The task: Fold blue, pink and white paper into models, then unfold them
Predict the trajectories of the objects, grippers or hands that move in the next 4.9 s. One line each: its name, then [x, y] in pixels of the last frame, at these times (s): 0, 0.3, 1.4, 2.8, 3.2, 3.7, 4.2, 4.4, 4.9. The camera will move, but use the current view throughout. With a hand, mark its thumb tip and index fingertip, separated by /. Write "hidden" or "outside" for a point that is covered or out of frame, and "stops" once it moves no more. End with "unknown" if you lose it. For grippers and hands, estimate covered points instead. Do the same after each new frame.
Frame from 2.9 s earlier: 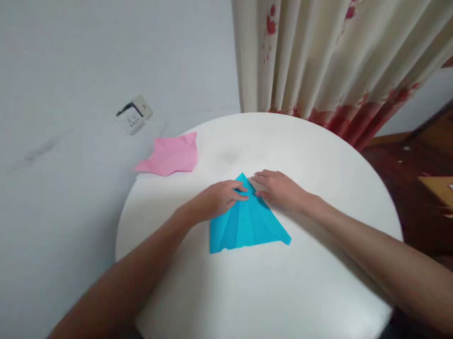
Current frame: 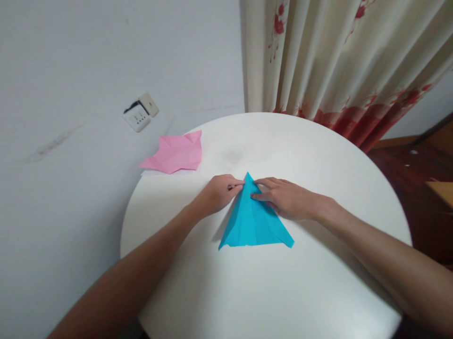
right hand: [267, 202]/[250, 198] [268, 205]/[248, 197] [248, 213]/[247, 185] [251, 208]/[247, 184] [255, 205]/[249, 184] [254, 205]/[248, 183] [249, 211]/[249, 183] [246, 208]/[249, 183] [247, 204]/[250, 182]

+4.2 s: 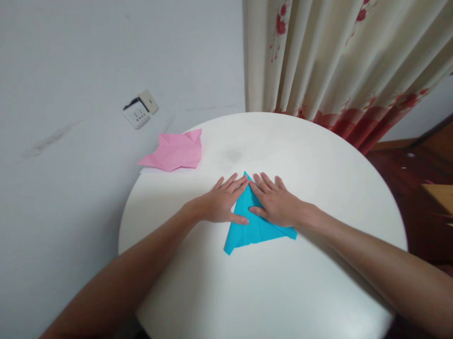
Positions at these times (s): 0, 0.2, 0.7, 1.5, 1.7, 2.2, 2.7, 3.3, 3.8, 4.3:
left hand: [248, 224]/[250, 182] [248, 223]/[250, 182] [246, 192]/[248, 173] [231, 253]/[243, 190] [240, 236]/[243, 190] [246, 202]/[250, 182] [248, 203]/[253, 183] stops

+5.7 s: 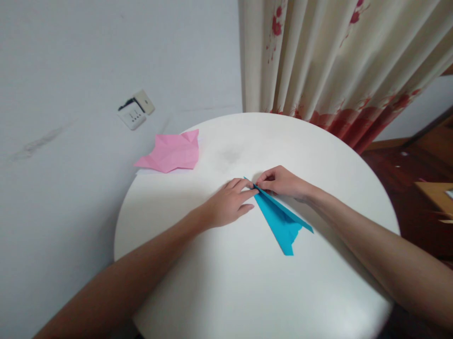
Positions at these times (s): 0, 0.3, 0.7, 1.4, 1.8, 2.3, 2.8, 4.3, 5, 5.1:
blue paper sheet: [279, 218] [276, 219] [287, 218] [269, 172] [266, 172] [268, 171] [265, 167] [263, 168] [260, 164] [260, 163]
left hand: [253, 206]/[261, 193] [252, 202]/[259, 196] [249, 198]/[258, 185] [247, 199]/[247, 179] [250, 202]/[250, 182] [250, 202]/[248, 181] [253, 205]/[249, 182] [253, 205]/[247, 182] [251, 197]/[247, 176] [251, 196]/[247, 176]
right hand: [258, 187]/[258, 190] [256, 192]/[258, 192] [259, 195]/[253, 191] [249, 192]/[244, 174] [256, 183]/[263, 168] [275, 169]/[279, 155] [247, 188]/[244, 172] [273, 160]/[277, 151] [247, 188]/[243, 171] [246, 188]/[245, 171]

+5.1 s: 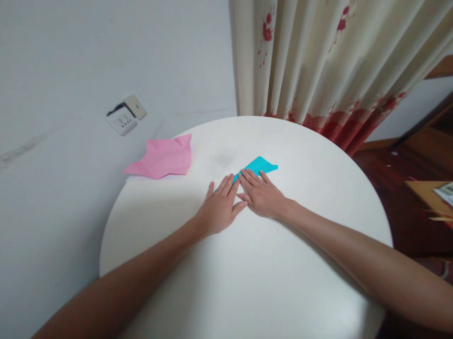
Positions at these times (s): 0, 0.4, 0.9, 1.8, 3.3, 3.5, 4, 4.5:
right hand: [239, 195]/[238, 176] [253, 179]/[270, 163] [244, 190]/[242, 174] [240, 194]/[241, 175] [242, 190]/[244, 173] [250, 181]/[253, 167] [248, 179]/[251, 164] [242, 188]/[244, 172]

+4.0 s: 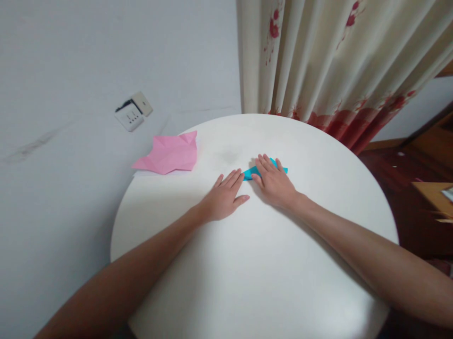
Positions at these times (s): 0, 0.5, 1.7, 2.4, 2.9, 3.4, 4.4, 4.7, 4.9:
left hand: [247, 197]/[245, 176] [248, 199]/[248, 178] [246, 200]/[238, 178] [240, 190]/[240, 172] [244, 195]/[244, 177] [242, 190]/[244, 179] [236, 180]/[239, 184] [236, 179]/[241, 181] [236, 184]/[244, 178]
right hand: [253, 175]/[255, 160] [247, 184]/[249, 169] [245, 187]/[245, 170] [246, 186]/[245, 170] [246, 186]/[245, 171] [248, 185]/[250, 170] [241, 191]/[238, 174] [238, 196]/[241, 173] [241, 194]/[242, 175]

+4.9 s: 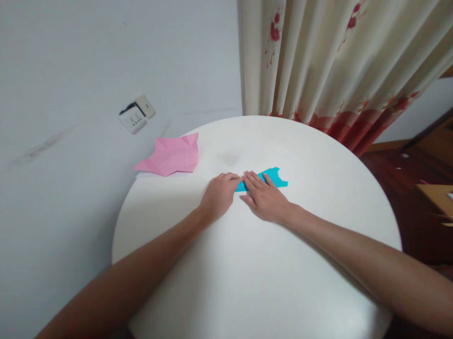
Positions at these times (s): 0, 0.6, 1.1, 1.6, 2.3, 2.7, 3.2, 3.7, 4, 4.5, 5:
left hand: [237, 187]/[244, 181] [246, 198]/[246, 178] [244, 199]/[242, 179] [228, 207]/[216, 188] [243, 203]/[241, 182] [244, 203]/[242, 181] stops
right hand: [242, 196]/[243, 177] [251, 192]/[246, 173] [249, 191]/[245, 175] [249, 191]/[244, 175] [250, 189]/[248, 173] [272, 171]/[280, 159] [245, 193]/[241, 176] stops

